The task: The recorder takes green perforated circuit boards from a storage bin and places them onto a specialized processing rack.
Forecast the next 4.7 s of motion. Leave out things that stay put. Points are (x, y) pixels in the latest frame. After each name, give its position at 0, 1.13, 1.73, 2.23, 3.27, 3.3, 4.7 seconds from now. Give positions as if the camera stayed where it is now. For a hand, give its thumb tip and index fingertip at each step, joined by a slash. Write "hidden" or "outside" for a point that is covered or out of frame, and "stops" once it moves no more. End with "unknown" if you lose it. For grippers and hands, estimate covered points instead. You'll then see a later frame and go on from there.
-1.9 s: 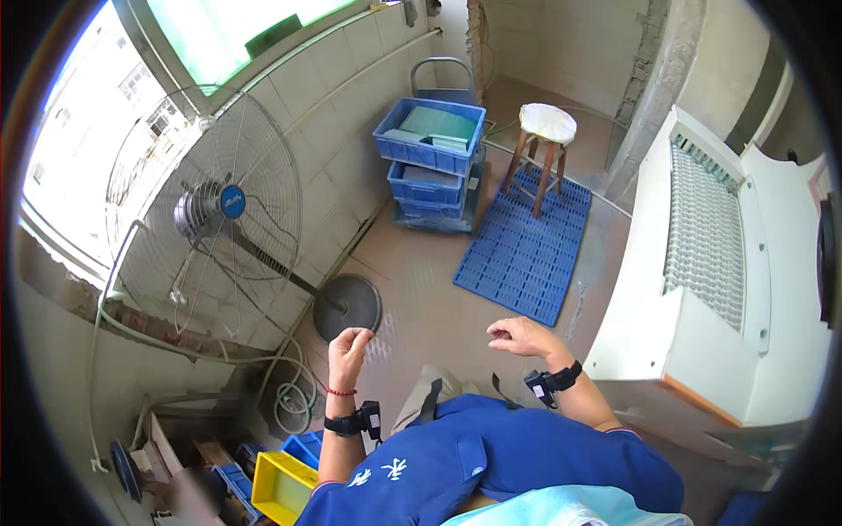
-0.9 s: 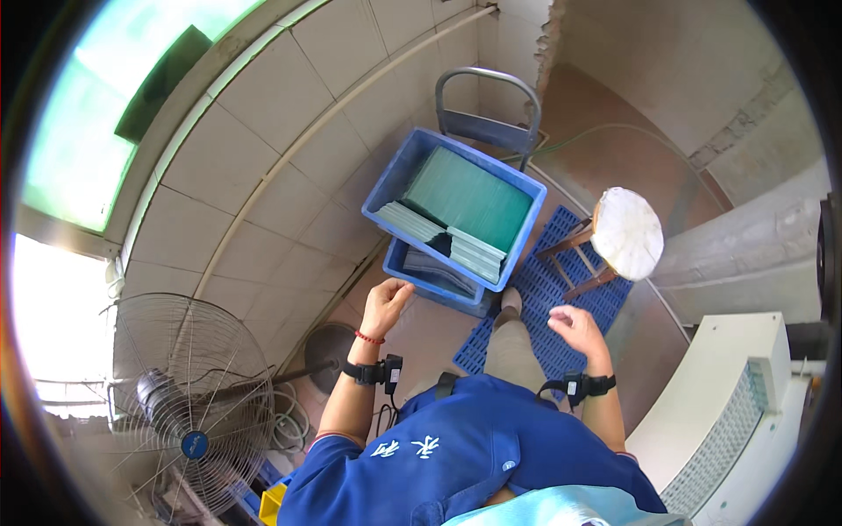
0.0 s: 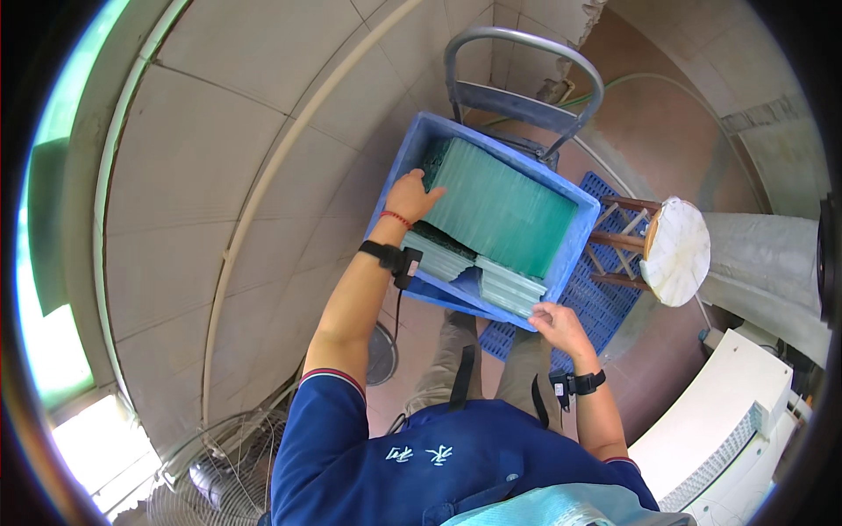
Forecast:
stack of green circuit boards: (450, 178) (450, 178) (450, 178) (450, 178) (447, 174) (446, 174) (431, 165)
left hand: (443, 194)/(421, 178) (454, 220)/(413, 176) (452, 222)/(414, 176) (453, 221)/(417, 174) (443, 215)/(412, 173) (443, 215)/(411, 173) (433, 192)/(413, 167)
right hand: (536, 325)/(539, 314) (474, 253)/(471, 252) (475, 184)/(494, 163) (473, 186)/(484, 175) (432, 236)/(449, 224) (431, 235)/(448, 224) (466, 248)/(465, 245)

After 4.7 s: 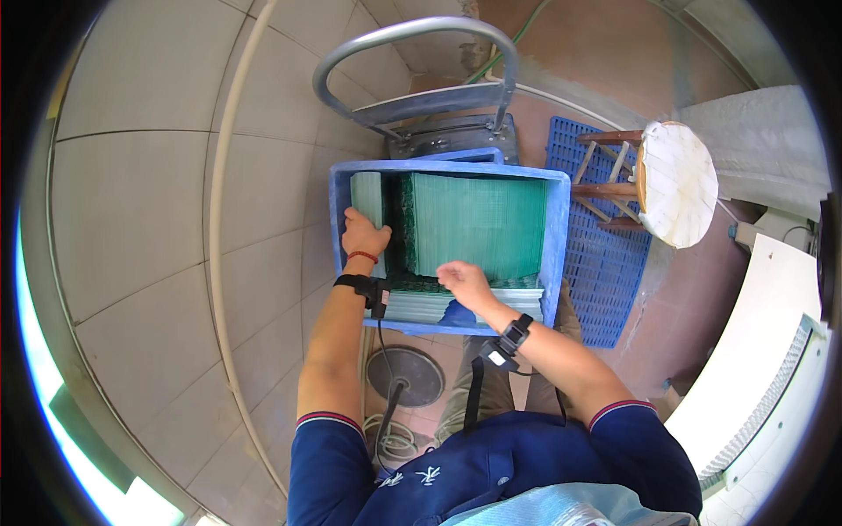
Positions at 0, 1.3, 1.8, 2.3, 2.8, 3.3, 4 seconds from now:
stack of green circuit boards: (367, 210) (462, 306) (718, 340) hidden hidden hidden hidden
left hand: (386, 232)/(354, 218) (437, 340)/(439, 278) (723, 381)/(722, 316) unknown
right hand: (439, 279)/(439, 274) (490, 348)/(490, 301) (728, 396)/(725, 351) unknown

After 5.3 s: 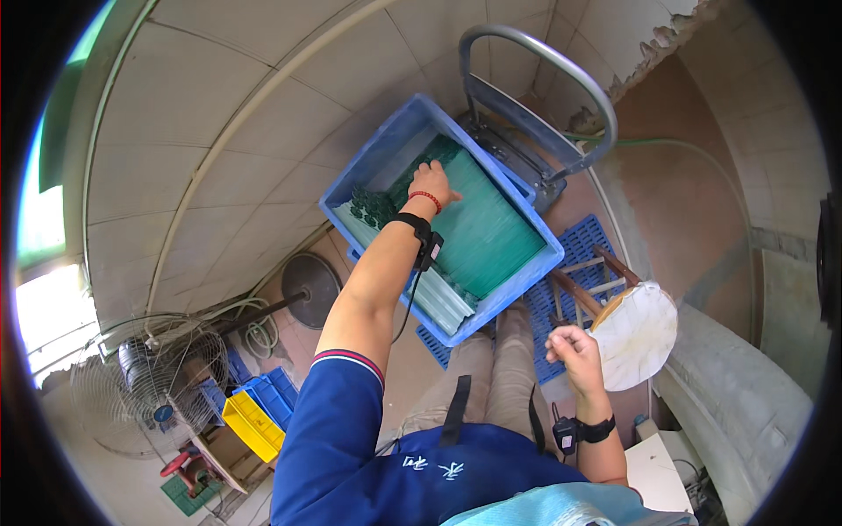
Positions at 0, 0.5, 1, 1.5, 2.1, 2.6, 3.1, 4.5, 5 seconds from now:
stack of green circuit boards: (441, 184) (441, 184) (441, 184) (446, 183) (425, 167) (418, 162) (424, 184) (654, 332) (651, 371)
left hand: (460, 202)/(434, 169) (447, 205)/(417, 174) (458, 221)/(429, 171) (454, 231)/(431, 167) (426, 194)/(405, 153) (420, 188)/(399, 162) (422, 192)/(392, 169) (633, 281)/(653, 281) (659, 347)/(627, 342)
right hand: (557, 340)/(554, 338) (469, 211)/(492, 194) (473, 196)/(494, 188) (462, 180)/(483, 179) (467, 196)/(473, 191) (485, 264)/(482, 264) (471, 296)/(470, 294) (581, 380)/(600, 352) (598, 463)/(610, 435)

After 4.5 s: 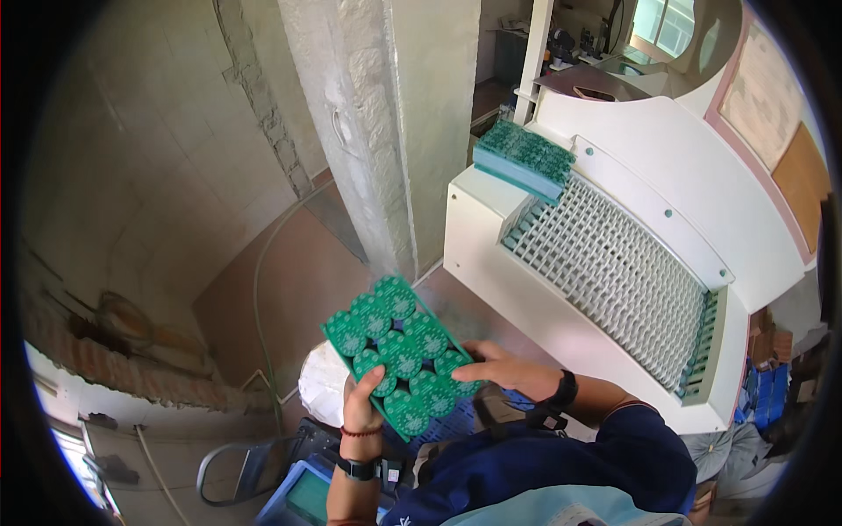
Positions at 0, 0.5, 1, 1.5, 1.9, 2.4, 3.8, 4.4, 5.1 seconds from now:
stack of green circuit boards: (401, 356) (451, 310) (461, 289) (466, 252) stops
left hand: (383, 373)/(385, 348) (408, 350)/(428, 350) (423, 333)/(414, 347) (320, 438)/(323, 435) (270, 493)/(272, 500) (280, 523)/outside (272, 511)/(267, 500) (275, 514)/(264, 508) outside
right hand: (459, 377)/(446, 362) (491, 351)/(484, 339) (514, 297)/(529, 278) unknown

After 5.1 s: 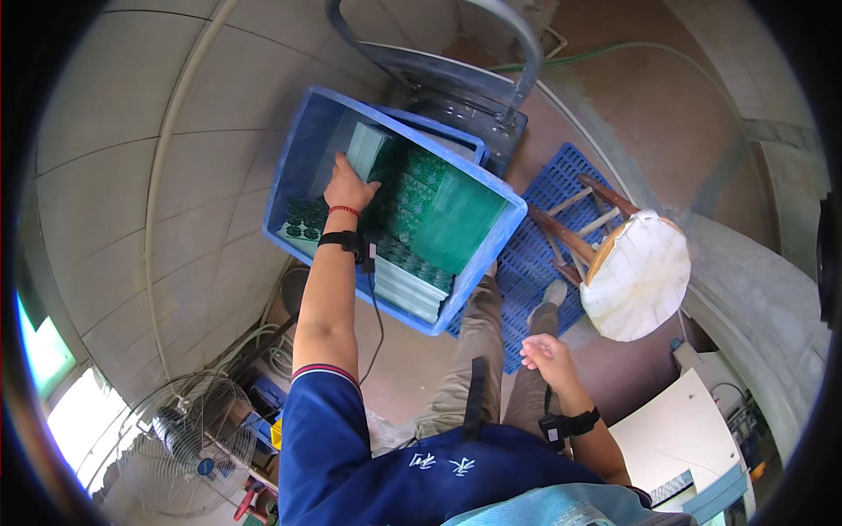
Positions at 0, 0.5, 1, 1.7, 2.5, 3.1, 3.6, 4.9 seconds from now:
stack of green circuit boards: (716, 492) (716, 492) (716, 492) (716, 492) (716, 492) (716, 492) (716, 492) (721, 472)
stack of green circuit boards: (368, 164) (361, 168) (320, 211) (710, 463) (713, 485) (726, 479) stops
left hand: (378, 182)/(339, 157) (365, 182)/(336, 167) (312, 221)/(309, 197) (710, 484)/(727, 453) (712, 490)/(705, 470) (730, 476)/(727, 456) (740, 465)/(736, 436) (743, 480)/(758, 454)
right hand: (528, 350)/(525, 348) (530, 355)/(529, 351) (522, 358)/(519, 354) (651, 499)/(670, 471) (688, 506)/(691, 489) (703, 497)/(702, 479) (696, 503)/(695, 476) (705, 515)/(709, 495)

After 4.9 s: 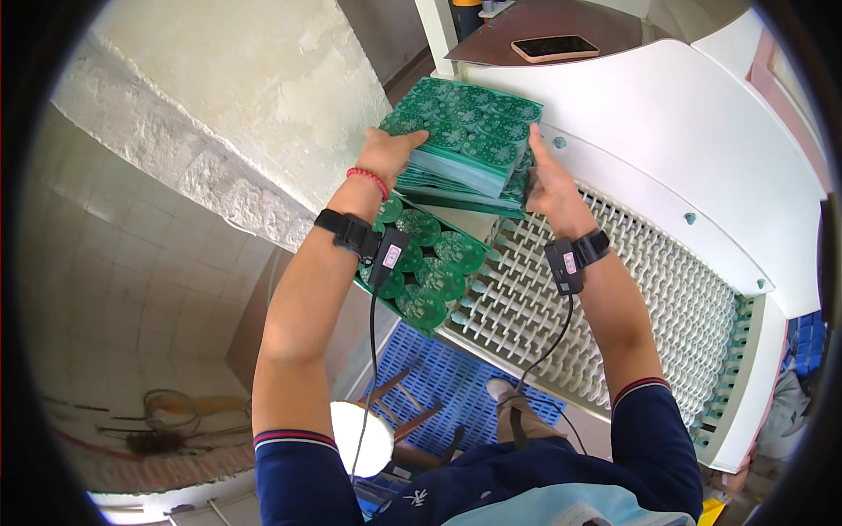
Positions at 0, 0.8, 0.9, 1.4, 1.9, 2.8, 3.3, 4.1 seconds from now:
stack of green circuit boards: (463, 184) (464, 187) (463, 188) (440, 193) stops
stack of green circuit boards: (463, 131) (465, 136) (464, 136) (428, 163) (428, 163) hidden hidden hidden
left hand: (425, 132)/(393, 136) (406, 133)/(395, 153) (407, 137)/(393, 160) (251, 303)/(267, 289) outside (367, 501)/(355, 493) (372, 501)/(355, 494) (363, 509)/(350, 516)
right hand: (537, 129)/(517, 145) (539, 121)/(531, 134) (542, 122)/(532, 131) (642, 227)/(618, 219) (346, 479)/(352, 482) (380, 511)/(387, 510) (394, 514)/(400, 514) (402, 515)/(408, 514)

